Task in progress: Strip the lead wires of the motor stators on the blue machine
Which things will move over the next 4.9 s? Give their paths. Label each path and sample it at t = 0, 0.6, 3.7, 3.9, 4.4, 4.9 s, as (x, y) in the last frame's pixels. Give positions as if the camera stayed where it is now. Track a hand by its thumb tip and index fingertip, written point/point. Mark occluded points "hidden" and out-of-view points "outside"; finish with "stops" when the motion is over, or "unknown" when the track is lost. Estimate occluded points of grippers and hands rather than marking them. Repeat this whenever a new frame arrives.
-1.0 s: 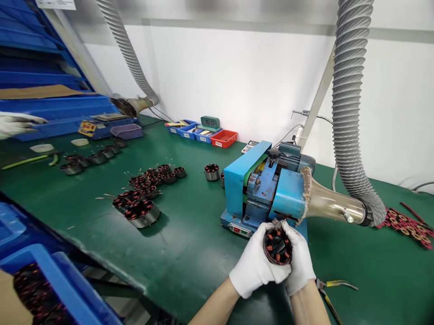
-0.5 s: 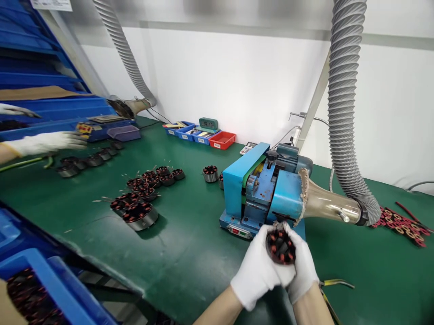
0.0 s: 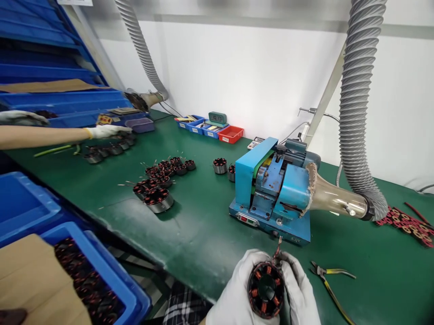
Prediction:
black motor stator with copper windings: (266, 289) (255, 292) (263, 283) (253, 277) (255, 291) (252, 287)
left hand: (266, 307)/(270, 266) outside/(261, 267) (265, 307)/(268, 259) (259, 312)/(255, 257) (259, 321)/(261, 274) (260, 295)/(260, 272)
right hand: (281, 260)/(276, 257) (284, 273)/(283, 262) (279, 251)/(276, 252) (281, 268)/(285, 284) (266, 271)/(264, 256) (279, 239)/(280, 244)

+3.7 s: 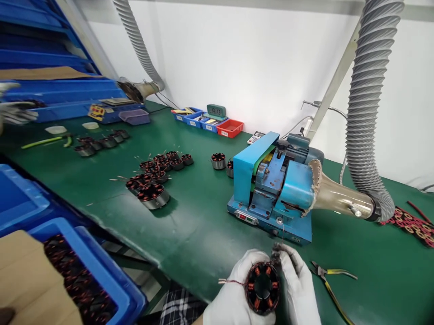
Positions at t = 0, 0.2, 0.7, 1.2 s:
black motor stator with copper windings: (262, 287) (252, 279) (254, 294) (251, 290)
left hand: (264, 312)/(268, 261) (257, 315)/(254, 257) outside/(261, 276) (259, 298)/(259, 274)
right hand: (280, 253)/(276, 253) (282, 272)/(286, 288) (265, 274)/(264, 256) (280, 241)/(280, 245)

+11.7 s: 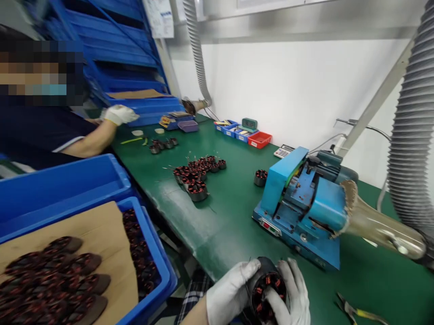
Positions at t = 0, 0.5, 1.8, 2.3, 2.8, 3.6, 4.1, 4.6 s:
black motor stator with copper windings: (266, 289) (279, 303) outside outside outside (284, 317) stops
left hand: (258, 257)/(272, 277) outside/(287, 270) unknown
right hand: (266, 299)/(264, 283) (293, 298)/(285, 288) (330, 299)/(324, 319) (321, 307)/(320, 313) (346, 286)/(335, 286) (303, 293)/(301, 293) (302, 291)/(302, 279) (302, 294)/(305, 282)

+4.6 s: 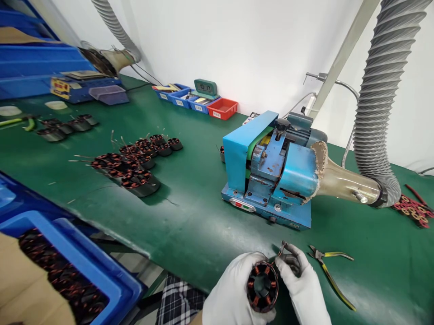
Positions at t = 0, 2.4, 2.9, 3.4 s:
black motor stator with copper windings: (262, 286) (283, 217) (269, 270) (251, 272)
right hand: (278, 258)/(281, 245) (287, 192)/(284, 193) (285, 241)/(278, 238) (270, 270)/(267, 252)

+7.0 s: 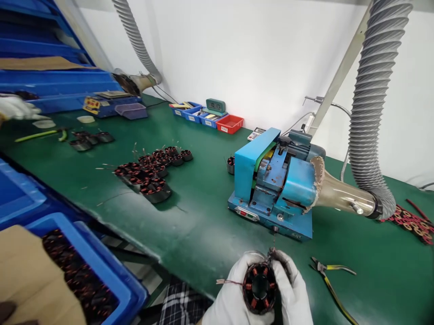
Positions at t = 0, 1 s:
black motor stator with copper windings: (260, 287) (247, 286)
left hand: (270, 290)/(267, 270) (248, 323)/(257, 265)
right hand: (276, 261)/(272, 255) (265, 268)/(266, 264)

